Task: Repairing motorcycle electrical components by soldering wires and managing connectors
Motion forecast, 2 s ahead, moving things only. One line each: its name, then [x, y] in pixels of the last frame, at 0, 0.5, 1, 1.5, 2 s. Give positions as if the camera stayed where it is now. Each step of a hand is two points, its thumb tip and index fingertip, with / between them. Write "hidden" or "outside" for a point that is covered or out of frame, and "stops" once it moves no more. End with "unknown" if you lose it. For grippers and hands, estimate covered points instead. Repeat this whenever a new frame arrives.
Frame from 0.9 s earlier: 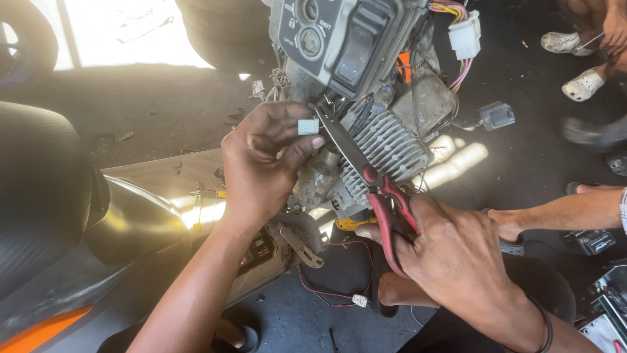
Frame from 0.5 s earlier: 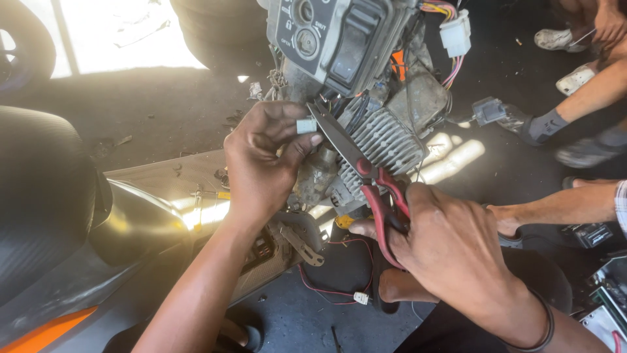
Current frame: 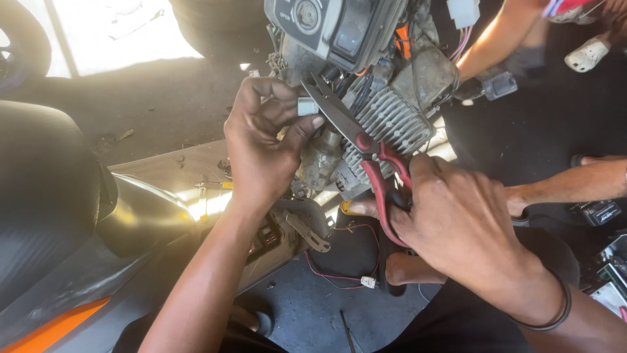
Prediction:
red-handled scissors: [364, 143] [366, 143] [363, 139] [365, 140] [382, 208]
left hand: [321, 119]/[290, 100] [320, 119]/[289, 98] [323, 122]/[301, 104] [319, 120]/[293, 101] [322, 117]/[310, 90]
right hand: [375, 203]/[429, 190] [379, 199]/[429, 191] [359, 200]/[425, 179] [375, 192]/[437, 185] [388, 276]/[447, 252]

